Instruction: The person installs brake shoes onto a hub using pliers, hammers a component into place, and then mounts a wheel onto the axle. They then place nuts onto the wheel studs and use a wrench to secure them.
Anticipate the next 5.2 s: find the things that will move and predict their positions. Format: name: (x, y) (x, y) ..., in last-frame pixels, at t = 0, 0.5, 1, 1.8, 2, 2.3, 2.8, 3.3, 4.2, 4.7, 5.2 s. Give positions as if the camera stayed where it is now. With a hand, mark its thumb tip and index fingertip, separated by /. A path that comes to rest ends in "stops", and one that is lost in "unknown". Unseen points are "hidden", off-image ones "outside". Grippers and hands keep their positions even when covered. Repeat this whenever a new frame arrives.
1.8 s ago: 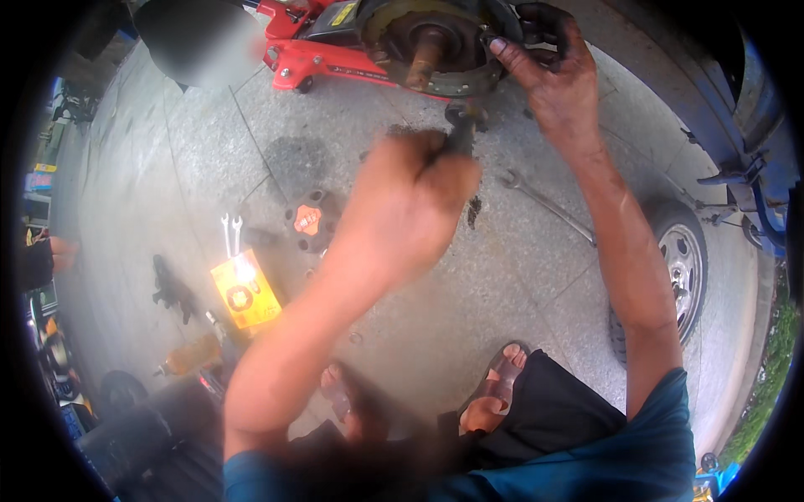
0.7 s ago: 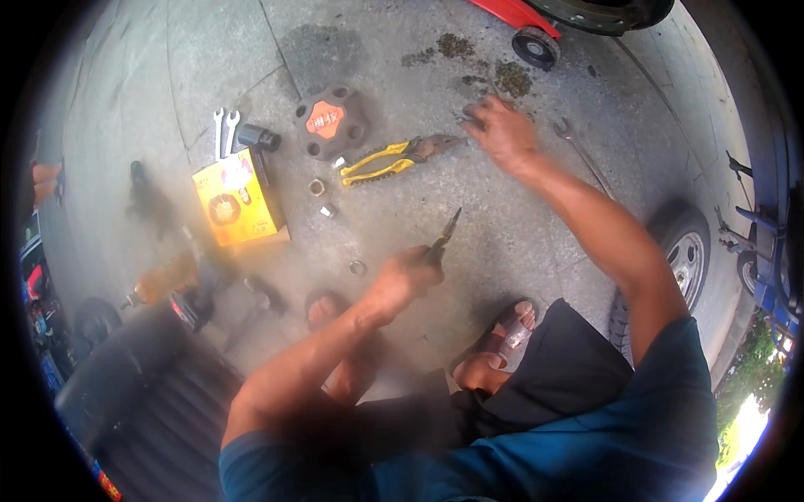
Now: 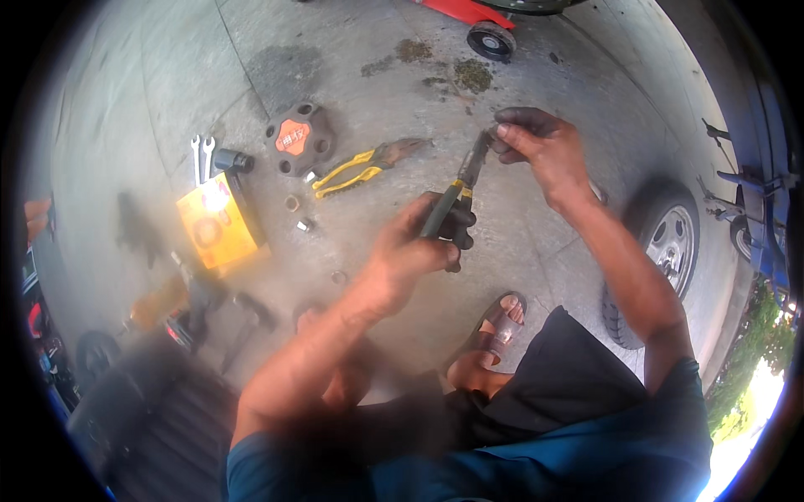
dark green-handled needle-nose pliers: (462, 186) (464, 185) (467, 181) (462, 178) (459, 172) (464, 181) (467, 181) (465, 179) (465, 181) (464, 179) (477, 141)
small metal brake clip: (491, 129) (494, 126) (495, 123) (486, 123) (484, 124) (492, 122) (491, 122) (488, 124) (485, 122) (483, 123) (501, 84)
left hand: (452, 249)/(463, 213) (454, 250)/(468, 215) (456, 242)/(468, 210) (455, 236)/(466, 203) (456, 235)/(465, 202) (452, 248)/(465, 213) (459, 241)/(470, 208) (453, 241)/(466, 204) (460, 246)/(467, 204) (457, 247)/(465, 206) (475, 209)/(482, 171)
right hand: (502, 128)/(500, 118) (505, 125)/(505, 117) (504, 125)/(503, 118) (498, 125)/(496, 119) (496, 130)/(494, 124) (501, 122)/(501, 114) (500, 123)/(501, 116) (497, 126)/(497, 119) (499, 126)/(495, 120) (498, 128)/(494, 120) (512, 97)/(513, 84)

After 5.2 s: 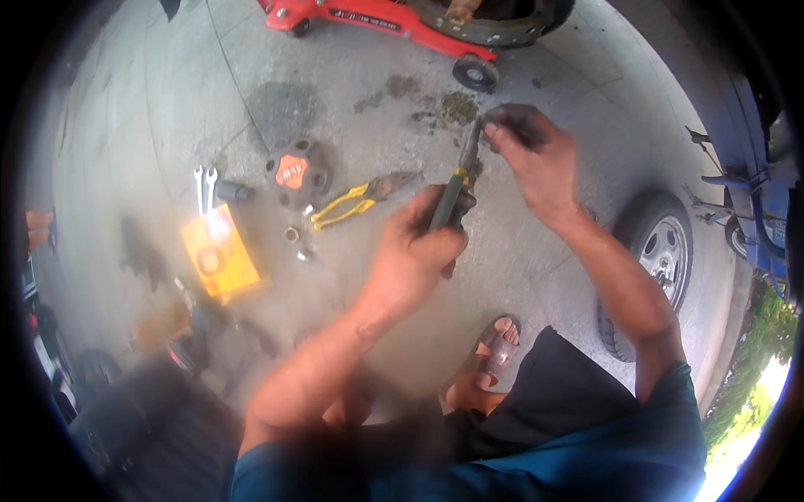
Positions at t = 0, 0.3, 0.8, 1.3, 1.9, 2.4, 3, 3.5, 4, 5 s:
dark green-handled needle-nose pliers: (461, 173) (504, 82) (530, 63) (538, 66) (527, 58) (411, 226) (393, 263) stops
small metal brake clip: (481, 118) (522, 35) (546, 21) (545, 25) (550, 20) hidden hidden hidden hidden hidden
left hand: (459, 237)/(466, 201) (505, 151)/(504, 126) (531, 125)/(535, 119) (544, 128)/(524, 115) (513, 116)/(533, 104) (408, 267)/(404, 238) (263, 271)/(269, 251) (260, 301)/(257, 282) (283, 330)/(278, 320) (316, 301)/(316, 281)
right hand: (492, 129)/(494, 116) (546, 56)/(570, 41) (543, 35)/(574, 9) (547, 31)/(579, 8) (544, 36)/(571, 7) (542, 28)/(579, 6) (483, 5)/(457, 19) outside/(500, 1) outside/(465, 2) (428, 100)/(419, 105)

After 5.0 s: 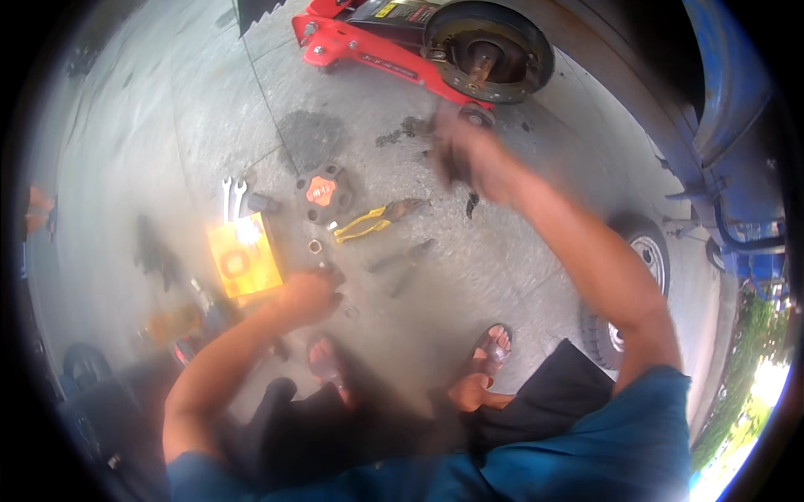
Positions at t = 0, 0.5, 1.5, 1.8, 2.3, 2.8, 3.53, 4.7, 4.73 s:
silver wheel with black tire: (632, 289) (632, 289) (646, 301) (644, 303) (600, 316) (599, 319) (607, 334) (475, 173) (475, 173)
left hand: (337, 298)/(336, 282) (395, 291)/(408, 276) (568, 275)/(564, 257) (588, 298)/(572, 288) (547, 295)/(527, 276) (572, 299)/(551, 284) (630, 403)/(696, 301) (249, 141)/(269, 136) (248, 141)/(270, 134)
right hand: (450, 134)/(442, 137) (575, 330)/(587, 306) (626, 318)/(632, 317) (610, 322)/(617, 330) (587, 336)/(591, 329) (609, 365)/(597, 366) (635, 335)/(629, 322) (636, 264)/(613, 248) (634, 263)/(609, 250)

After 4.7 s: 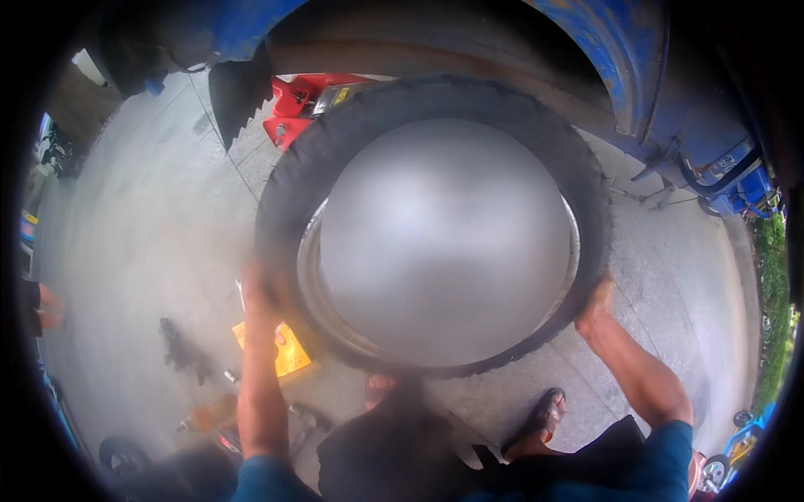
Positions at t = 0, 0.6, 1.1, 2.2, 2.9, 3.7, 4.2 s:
silver wheel with black tire: (438, 238) (426, 182) (435, 173) (427, 181) (414, 171) (422, 175) (436, 161)
left hand: (252, 252)/(267, 243) (230, 119)/(251, 112) (215, 76)/(251, 65) (231, 170)/(251, 154) (253, 185)/(260, 172) (230, 149)/(243, 133) (237, 90)/(266, 85)
right hand: (609, 262)/(586, 259) (585, 204)/(568, 192) (583, 206)/(569, 190) (569, 216)/(556, 202) (580, 207)/(571, 194) (581, 194)/(561, 180) (579, 204)/(555, 193)

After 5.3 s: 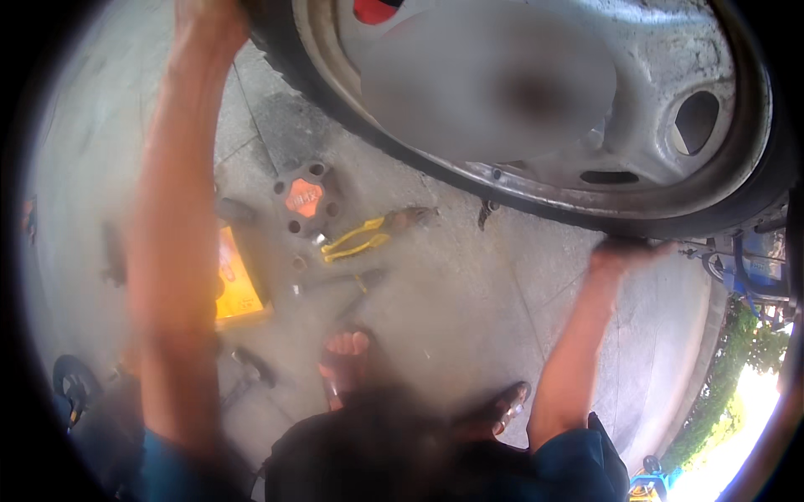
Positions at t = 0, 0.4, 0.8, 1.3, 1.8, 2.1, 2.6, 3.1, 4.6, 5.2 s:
silver wheel with black tire: (530, 90) (516, 63) (519, 68) (521, 73) (519, 81) (524, 75) (567, 72) (562, 43) (491, 110) (510, 104)
left hand: outside (246, 11)/(274, 8) (237, 9)/(272, 4) outside outside outside outside unknown
right hand: (681, 238)/(668, 205) (701, 235)/(684, 205) (691, 235)/(680, 209) (680, 216)/(683, 207) (679, 221)/(671, 195) (663, 203)/(657, 192) (696, 198)/(688, 174) (765, 248)/(768, 254) (699, 206)/(672, 190) (726, 215)/(708, 196)

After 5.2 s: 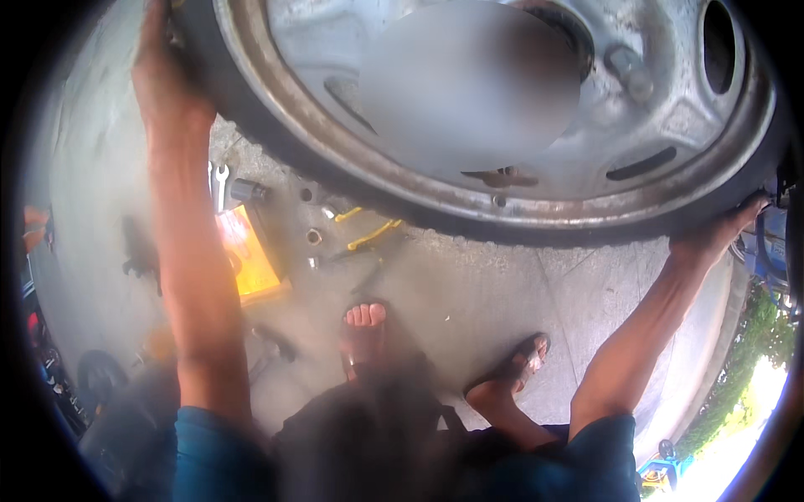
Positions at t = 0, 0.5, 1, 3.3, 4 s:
silver wheel with black tire: (528, 56) (535, 48) (541, 51) (529, 47) (552, 15)
left hand: (153, 6)/outside outside outside outside (171, 4)/outside
right hand: (767, 209)/(747, 181) (759, 208)/(749, 175) (753, 217)/(742, 183) (730, 221)/(721, 167) (720, 230)/(714, 193)

